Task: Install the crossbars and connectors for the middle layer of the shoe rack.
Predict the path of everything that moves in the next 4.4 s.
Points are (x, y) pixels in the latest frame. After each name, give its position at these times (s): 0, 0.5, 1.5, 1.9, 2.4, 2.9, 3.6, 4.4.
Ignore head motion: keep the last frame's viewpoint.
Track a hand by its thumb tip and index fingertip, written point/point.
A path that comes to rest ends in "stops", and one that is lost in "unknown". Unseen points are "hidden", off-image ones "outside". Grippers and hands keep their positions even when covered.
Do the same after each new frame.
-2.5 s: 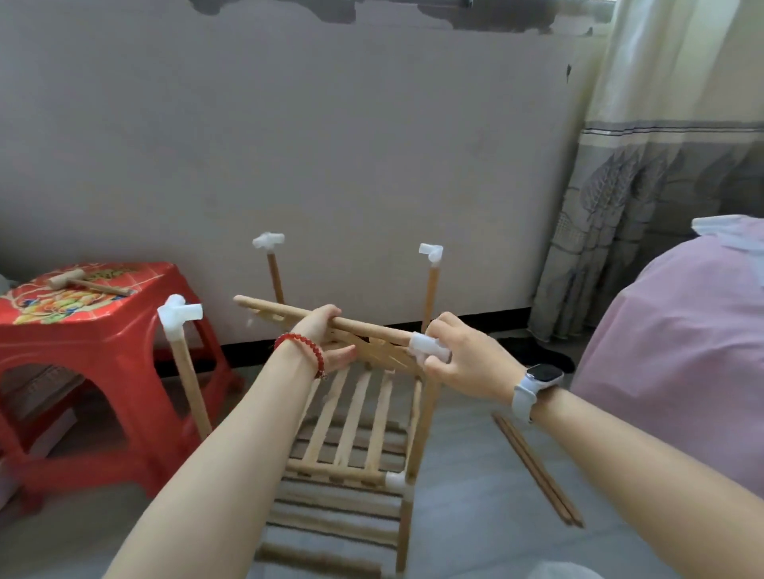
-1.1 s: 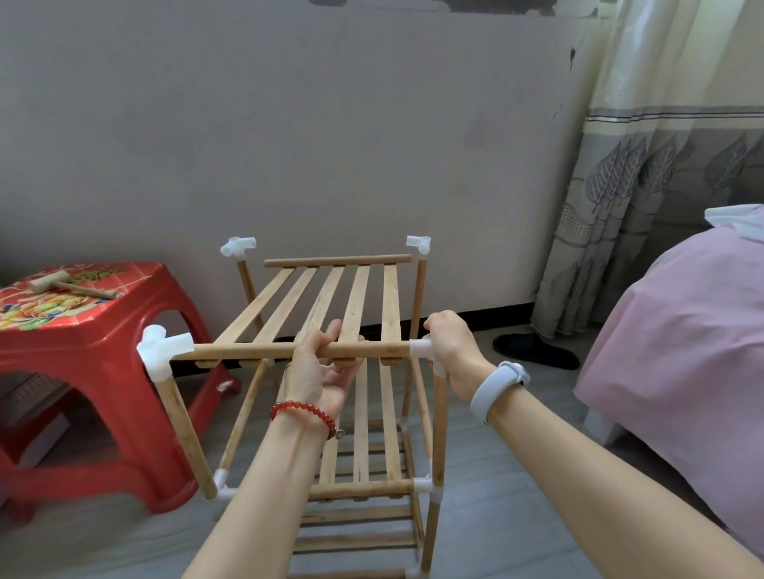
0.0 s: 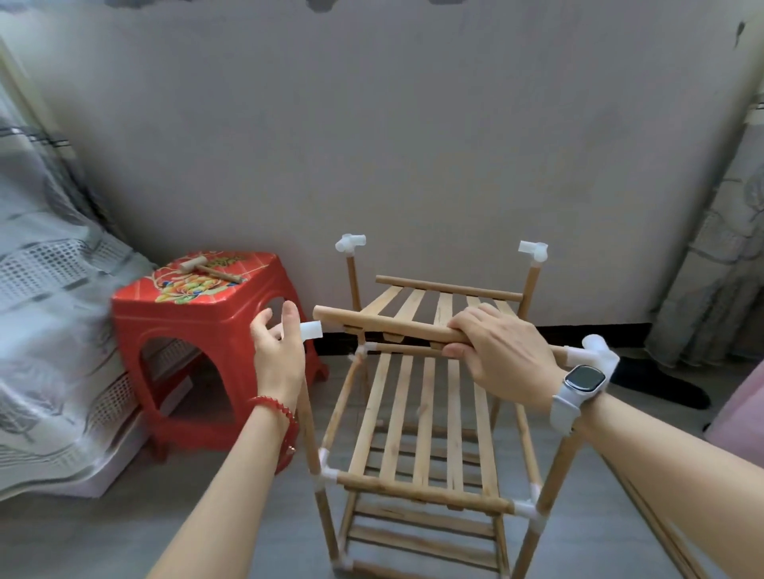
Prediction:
wooden shoe rack frame with white connectors: (430, 430) (428, 427) (427, 430) (462, 447) (486, 480) (499, 481) (585, 511) (540, 470)
slatted wooden shelf panel: (430, 310) (429, 317) (427, 336) (453, 339) (526, 354) (517, 355) (565, 343) (525, 343)
left hand: (290, 298)/(277, 304) (283, 306)/(290, 298) (302, 307)/(312, 298) (420, 352)/(425, 373) (455, 335)/(448, 327) (390, 373)/(372, 332) (527, 439)/(551, 393) (547, 462)/(534, 420)
right hand: (438, 338)/(442, 325) (440, 343)/(443, 331) (435, 343)/(426, 329) (556, 330)/(525, 313) (541, 370)/(536, 375) (622, 375)/(602, 380) (602, 416)/(596, 406) (639, 410)/(623, 389)

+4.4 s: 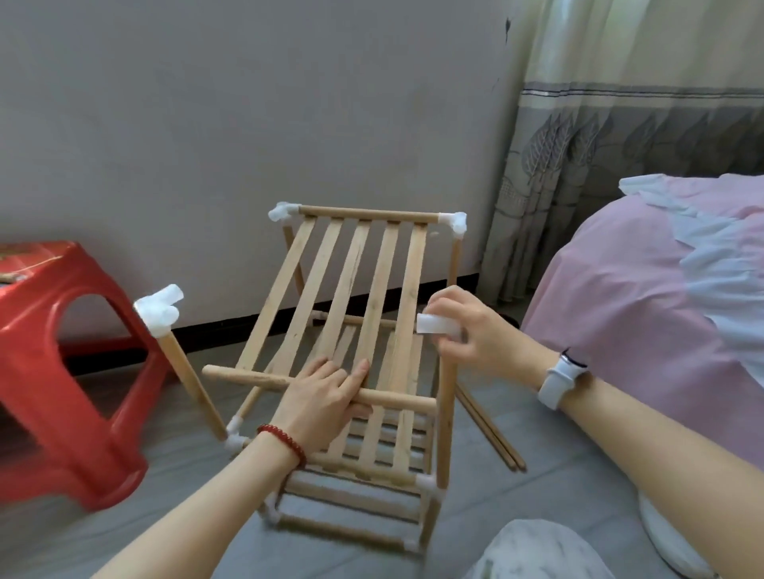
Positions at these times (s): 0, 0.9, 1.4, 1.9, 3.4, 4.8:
wooden shoe rack frame with white connectors: (358, 406) (347, 387) (345, 391) (341, 387) (334, 389) (342, 387)
slatted wooden shelf panel: (346, 298) (325, 270) (324, 263) (326, 259) (326, 261) (318, 259)
left hand: (370, 398)/(363, 366) (397, 313)/(392, 305) (407, 293)/(400, 294) (406, 301)/(402, 296) (170, 306)/(185, 317) (172, 315)/(191, 318)
right hand: (428, 336)/(417, 321) (465, 287)/(455, 310) (471, 283)/(459, 303) (475, 277)/(461, 294) (178, 331)/(181, 322) (262, 337)/(263, 323)

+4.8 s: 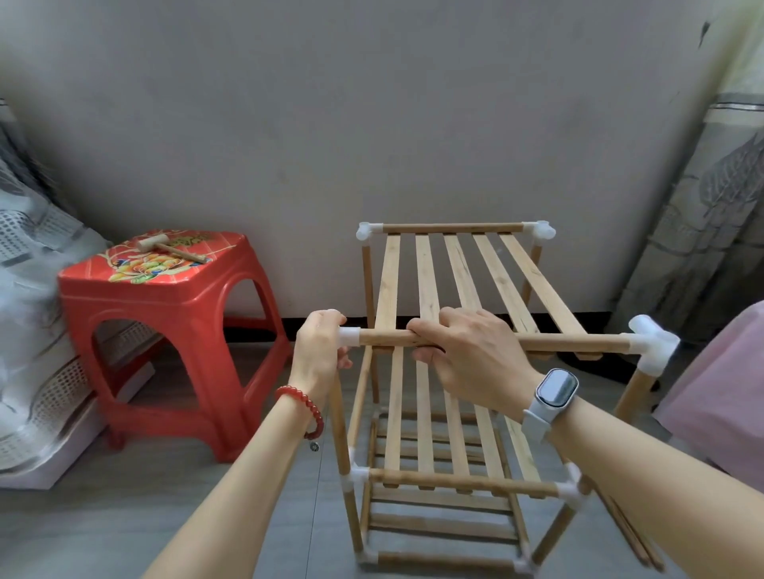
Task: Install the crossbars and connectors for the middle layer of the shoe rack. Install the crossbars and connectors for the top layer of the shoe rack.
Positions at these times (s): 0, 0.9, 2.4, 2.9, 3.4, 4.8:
wooden shoe rack frame with white connectors: (454, 412) (442, 395) (421, 416) (421, 416) (421, 416) (397, 404)
slatted wooden shelf panel: (466, 281) (446, 277) hidden hidden (386, 285) (386, 285)
round wooden rod: (618, 519) (618, 519) (610, 478) (574, 483) (597, 429) (486, 264)
round wooden rod: (630, 518) (630, 518) (615, 476) (582, 483) (612, 422) (387, 294)
left hand: (335, 315)/(350, 321) (459, 332)/(455, 327) (581, 504)/(579, 485) (541, 544)/(543, 524) (561, 493)/(566, 484) (266, 359)/(271, 333)
right hand: (415, 353)/(415, 339) (607, 309)/(590, 316) (656, 532)/(649, 537) (599, 532)/(606, 523) (660, 503)/(659, 479) (456, 266)/(445, 253)

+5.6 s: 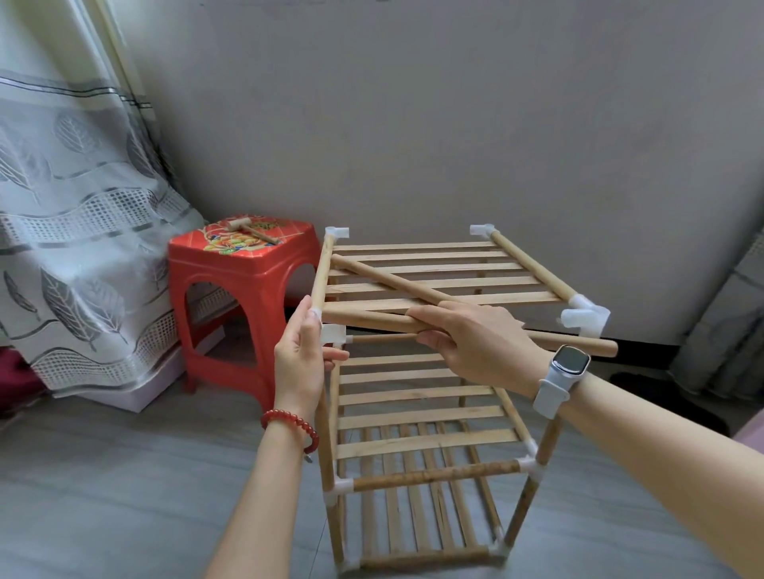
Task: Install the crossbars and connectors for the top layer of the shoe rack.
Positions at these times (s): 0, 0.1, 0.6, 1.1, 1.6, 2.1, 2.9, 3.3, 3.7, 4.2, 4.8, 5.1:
wooden shoe rack frame with white connectors: (424, 400) (424, 398) (423, 401) (421, 399) (428, 396) (428, 382) (416, 369) (420, 376) (428, 375) (421, 385) stops
slatted wooden shelf panel: (430, 275) (430, 275) (430, 275) (430, 275) (430, 275) (430, 275) (415, 277) (406, 277) (439, 273) (447, 274) stops
round wooden rod: (466, 331) (467, 329) (478, 333) (467, 326) (473, 330) (480, 328) (505, 321) (505, 321) (505, 321) (484, 315) (465, 323) (457, 326)
left hand: (310, 308)/(310, 291) (308, 309)/(308, 291) (295, 309)/(300, 291) (299, 311)/(297, 290) (383, 301)/(372, 282) (578, 339)/(544, 342) (537, 300)/(567, 281) (531, 290)/(557, 276) (570, 271)/(576, 262) (568, 314)/(562, 308) (571, 320)/(560, 325) (585, 328)/(562, 326)
right hand: (415, 325)/(400, 307) (414, 323)/(399, 306) (430, 334)/(416, 325) (398, 326)/(386, 322) (557, 286)/(537, 271) (567, 305)/(558, 324) (565, 307)/(560, 318) (573, 307)/(584, 326) (585, 300)/(580, 316) (584, 298)/(581, 317) (589, 287)/(569, 310) (582, 290)/(559, 309)

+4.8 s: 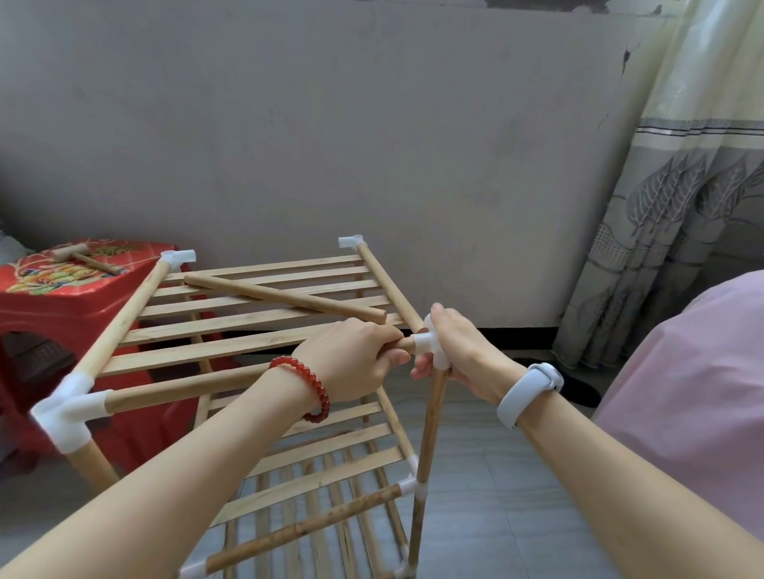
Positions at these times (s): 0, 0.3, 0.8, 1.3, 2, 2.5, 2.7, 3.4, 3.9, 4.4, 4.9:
wooden shoe rack frame with white connectors: (286, 424) (285, 425) (253, 442) (195, 524) (200, 510) (221, 501) (212, 500) (201, 493) (183, 490) (185, 506) (189, 511)
slatted wooden shelf panel: (257, 310) (257, 310) (227, 317) (192, 339) (198, 325) (222, 324) (215, 331) (193, 329) (193, 329) (199, 333) (180, 333)
round wooden rod: (263, 374) (256, 378) (121, 401) outside outside outside outside outside stops
round wooden rod: (284, 297) (284, 297) (284, 297) (284, 297) (284, 297) (284, 297) (284, 297) (227, 321) (274, 247) (454, 359) (361, 387)
left hand: (407, 343)/(403, 348) (419, 351)/(404, 348) (285, 377)/(251, 419) (54, 441)/(108, 452) (32, 420)/(76, 462) (58, 384)/(113, 394) (52, 397)/(87, 375) outside outside (287, 395)/(306, 383) (85, 413)/(98, 417)
right hand: (431, 302)/(415, 327) (425, 305)/(408, 327) (330, 357)/(331, 376) (206, 426)/(201, 411) (133, 428)/(144, 415) (149, 448)/(148, 435) (143, 449)/(125, 422) (154, 359)/(134, 332) (175, 277)/(101, 270) (378, 345)/(376, 351) (254, 422)/(235, 422)

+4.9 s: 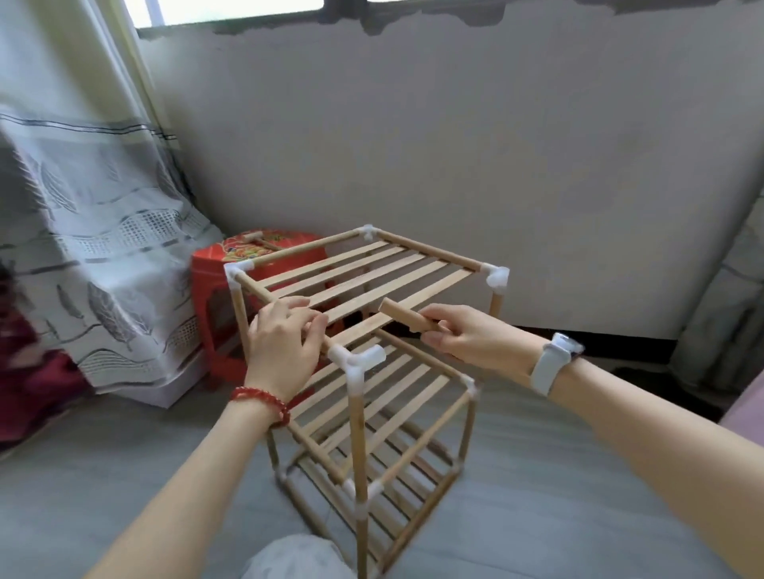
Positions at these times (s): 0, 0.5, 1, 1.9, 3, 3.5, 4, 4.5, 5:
wooden shoe rack frame with white connectors: (370, 388) (370, 386) (368, 389) (361, 379) (377, 389) (371, 383) (376, 371) (382, 364) (382, 363)
round wooden rod: (472, 346) (476, 346) (438, 328) (438, 348) (413, 349) (383, 349) (375, 348) stops
left hand: (323, 316)/(321, 324) (336, 339)/(344, 370) (306, 353)/(320, 313) (285, 320)/(318, 315) (310, 321)/(303, 347) (447, 341)/(441, 338) (457, 316)/(465, 290) (449, 316)/(495, 283) (446, 312)/(492, 283)
right hand: (419, 333)/(409, 331) (401, 352)/(412, 355) (367, 343)/(374, 344) (343, 361)/(362, 367) (431, 350)/(419, 337) (473, 312)/(480, 322) (484, 317)/(477, 329) (492, 316)/(487, 331) (490, 318)/(484, 336)

